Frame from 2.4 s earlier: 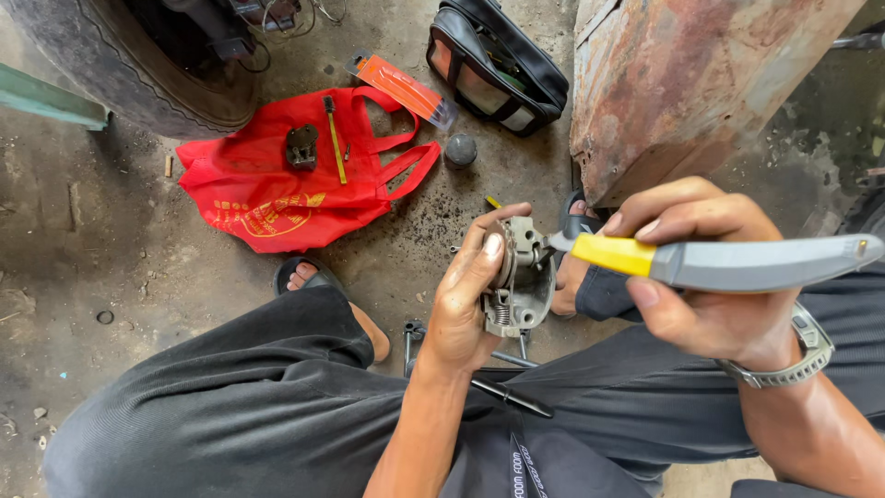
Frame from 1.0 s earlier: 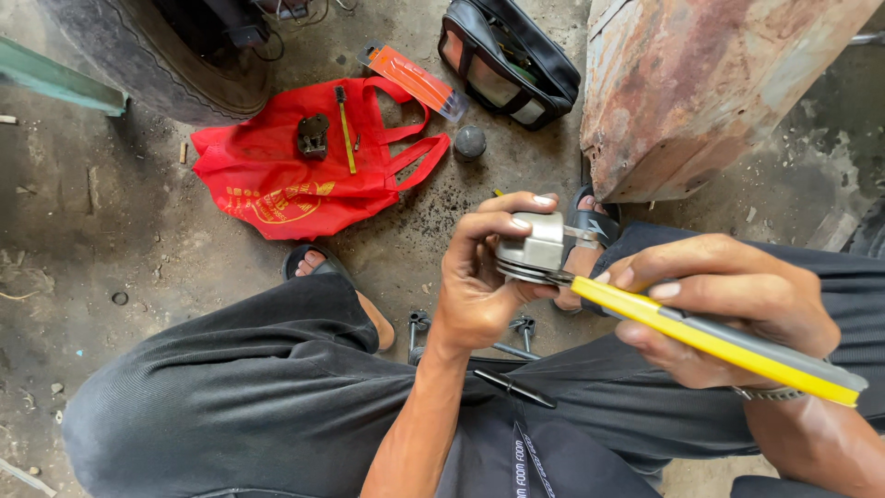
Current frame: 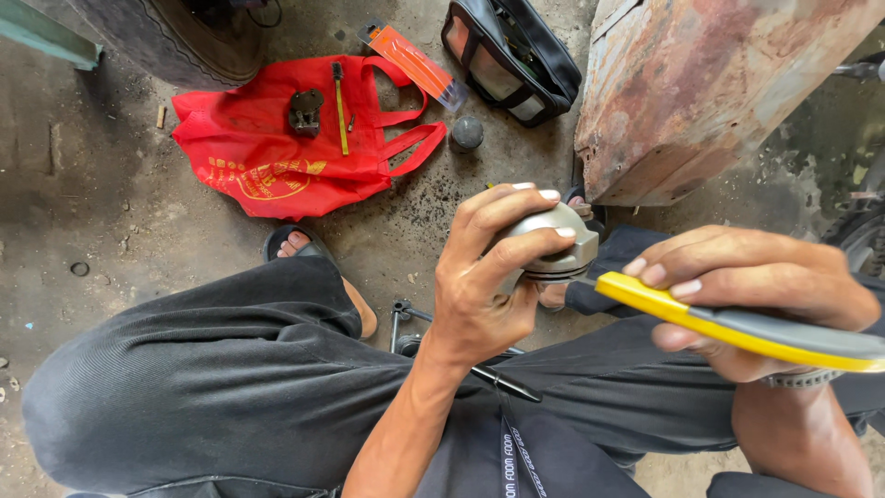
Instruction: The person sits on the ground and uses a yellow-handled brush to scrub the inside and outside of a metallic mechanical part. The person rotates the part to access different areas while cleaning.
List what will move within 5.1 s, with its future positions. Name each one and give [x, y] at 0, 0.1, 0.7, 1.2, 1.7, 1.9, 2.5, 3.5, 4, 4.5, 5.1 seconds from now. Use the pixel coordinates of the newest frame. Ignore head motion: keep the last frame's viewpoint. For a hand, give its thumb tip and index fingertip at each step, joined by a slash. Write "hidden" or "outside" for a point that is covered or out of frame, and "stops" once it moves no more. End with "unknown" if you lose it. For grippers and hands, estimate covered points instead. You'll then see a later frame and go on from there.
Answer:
silver metal mechanical housing: [556, 245] [558, 244] [558, 247] [550, 247] [556, 253] [555, 253] [559, 255] [560, 256] [569, 258] [557, 253] [558, 252]
yellow and gray utility knife: [740, 326] [709, 331] [710, 313] [743, 301] [736, 298] [749, 293] [748, 297] [748, 315] [733, 320] [749, 317] [736, 317]
left hand: [559, 253]/[564, 235] [536, 258]/[568, 233] [547, 269]/[556, 224] [544, 257]/[556, 216] [541, 269]/[560, 229] [541, 257]/[558, 234] [550, 261]/[560, 236] [554, 265]/[562, 236] [565, 273]/[571, 237] [559, 275]/[557, 230] [562, 282]/[557, 228]
right hand: [676, 340]/[688, 294] [669, 352]/[647, 303] [639, 331]/[644, 289] [677, 320]/[686, 276] [664, 327]/[668, 279] [683, 322]/[681, 275] [679, 328]/[677, 281] [678, 341]/[684, 290] [708, 354]/[666, 297] [675, 339]/[681, 292] [662, 340]/[669, 293]

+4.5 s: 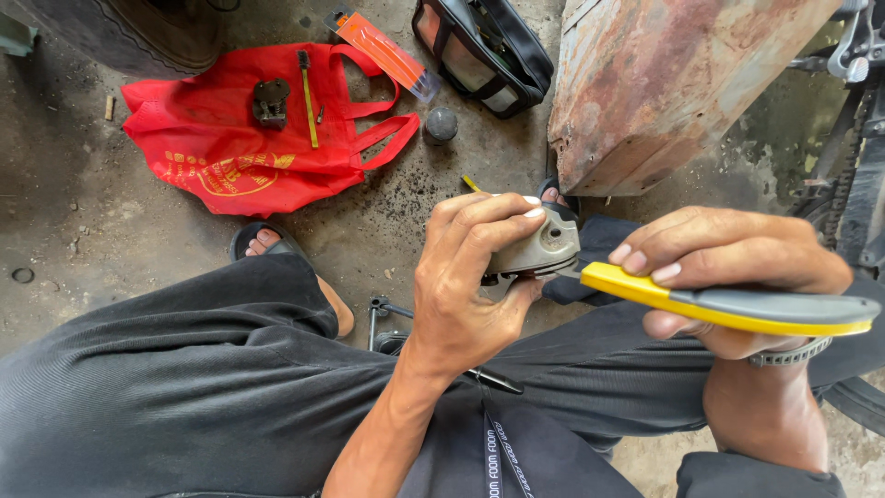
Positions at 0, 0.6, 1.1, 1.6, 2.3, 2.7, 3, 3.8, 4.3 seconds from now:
silver metal mechanical housing: [536, 243] [537, 242] [511, 230] [412, 202] [442, 207] [449, 216] [446, 216] [464, 231] [453, 231]
yellow and gray utility knife: [726, 303] [711, 304] [802, 229] [490, 203] hidden hidden hidden [500, 226] [500, 226]
yellow-handled wire brush: [472, 184] [472, 184] [472, 184] [472, 184] [476, 182] [478, 166] [531, 152] hidden hidden
left hand: [539, 266]/[537, 220] [541, 273]/[537, 218] [537, 252]/[508, 191] [452, 215]/[385, 170] [466, 223]/[438, 173] [469, 230]/[442, 175] [464, 230]/[441, 177] [471, 246]/[469, 198] [458, 242]/[458, 202]
right hand: [655, 327]/[659, 280] [642, 328]/[648, 281] [799, 236]/[790, 204] [479, 226]/[497, 208] [484, 193]/[491, 196] [478, 181]/[488, 172] [536, 158]/[534, 135] [550, 228]/[554, 233] [537, 235]/[548, 248]

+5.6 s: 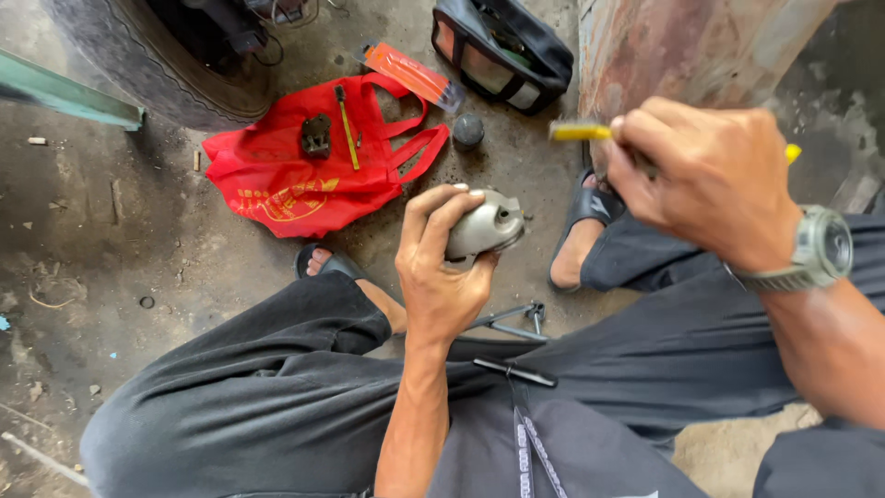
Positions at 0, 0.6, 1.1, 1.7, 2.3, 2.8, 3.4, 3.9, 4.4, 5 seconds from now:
silver metal mechanical housing: [484, 225] [486, 221] [471, 214] [468, 217] [479, 206] [466, 209] [467, 209] [467, 208] [479, 210] [475, 212]
yellow-handled wire brush: [657, 140] [597, 187] [680, 200] [644, 209] hidden [690, 234] hidden [739, 160] [652, 190] [691, 239]
left hand: [491, 248]/[479, 198] [486, 233]/[485, 196] [476, 214]/[476, 199] [496, 219]/[441, 195] [510, 222]/[459, 192] [493, 215]/[452, 196] [493, 218]/[450, 194] [506, 225]/[439, 186] [520, 230]/[452, 187] [513, 224]/[456, 200]
right hand: [602, 136]/[635, 155] [570, 218]/[577, 213] [554, 229]/[571, 228] [566, 204]/[562, 189] [560, 234]/[563, 225] [534, 231]/[546, 231] [538, 224]/[538, 232] [577, 181]/[578, 186] [570, 217]/[574, 217] [544, 230]/[551, 228]

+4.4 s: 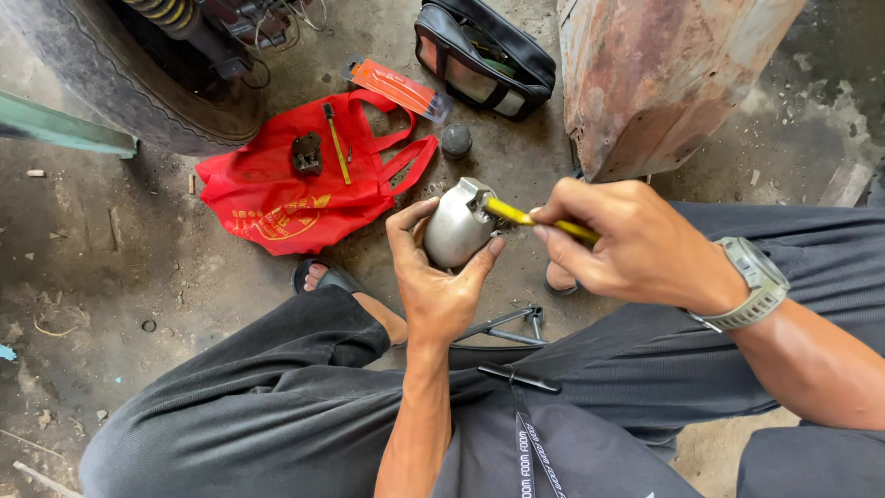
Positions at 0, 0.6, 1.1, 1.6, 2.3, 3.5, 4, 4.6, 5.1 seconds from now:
silver metal mechanical housing: [459, 224] [454, 227] [468, 226] [472, 233] [468, 234] [472, 219] [475, 226] stops
yellow-handled wire brush: [567, 227] [555, 257] [587, 190] [596, 201] [578, 207] [559, 185] [593, 171] [584, 219] [614, 197]
left hand: [501, 241]/[431, 202] [494, 236]/[433, 218] [507, 248]/[440, 213] [510, 260]/[439, 212] [511, 263]/[440, 213] [514, 241]/[441, 201] [511, 251]/[446, 206] [519, 252]/[459, 207] [512, 259]/[445, 212]
right hand: [545, 229]/[549, 228] [523, 241]/[530, 239] [568, 195]/[586, 191] [585, 198]/[593, 185] [573, 215]/[561, 205] [546, 159]/[532, 148] [572, 178]/[566, 162] [550, 243]/[522, 224] [562, 221]/[538, 167]

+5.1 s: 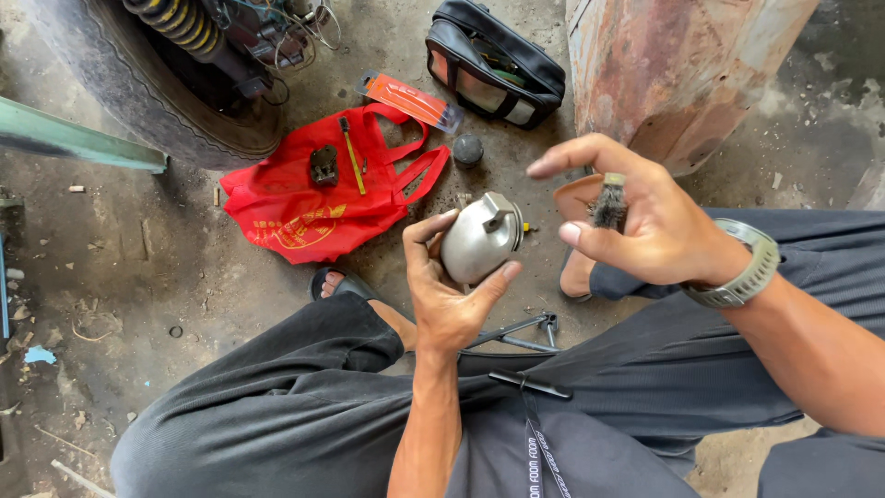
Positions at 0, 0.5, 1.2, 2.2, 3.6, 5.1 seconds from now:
silver metal mechanical housing: [480, 239] [482, 240] [481, 241] [480, 234] [498, 256] [535, 291]
yellow-handled wire brush: [610, 205] [610, 176] [660, 138] [597, 171] [597, 176] [579, 197]
left hand: [515, 267]/[449, 222] [514, 269]/[457, 217] [516, 267]/[460, 219] [521, 249]/[455, 190] [525, 262]/[471, 210] [565, 317]/[497, 292]
right hand: [560, 229]/[536, 177] [565, 200]/[574, 189] [574, 150]/[611, 166] [546, 191]/[553, 190] [553, 195]/[557, 189] [547, 237]/[536, 239]

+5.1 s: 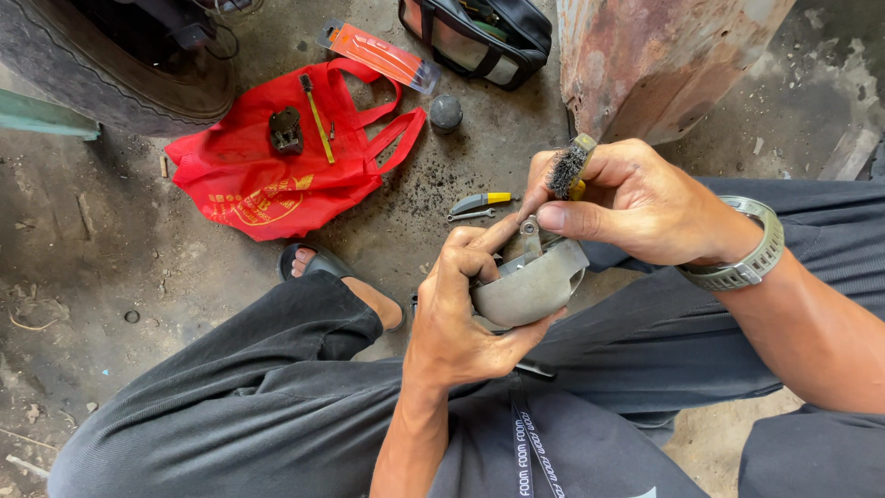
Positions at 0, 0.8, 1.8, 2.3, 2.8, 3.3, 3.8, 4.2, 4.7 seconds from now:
silver metal mechanical housing: [530, 279] [511, 253] [479, 227] [468, 231] [462, 230] [466, 230] stops
yellow-handled wire brush: [581, 173] [596, 173] [606, 167] [595, 161] [601, 143] [643, 115] [612, 169] [641, 130] [625, 150]
left hand: [561, 307]/[488, 282] [532, 273]/[475, 210] [526, 258]/[433, 207] [518, 253]/[432, 209] [511, 251]/[426, 211] [515, 251]/[430, 211] [507, 242]/[435, 225] [517, 268]/[427, 209] [513, 261]/[433, 204]
right hand: [544, 219]/[530, 220] [552, 213]/[531, 215] [597, 179]/[613, 146] [543, 194]/[568, 194] [548, 173]/[570, 174] [570, 138]/[595, 144] [539, 199]/[561, 204] [585, 152]/[608, 148] [588, 172]/[580, 147]

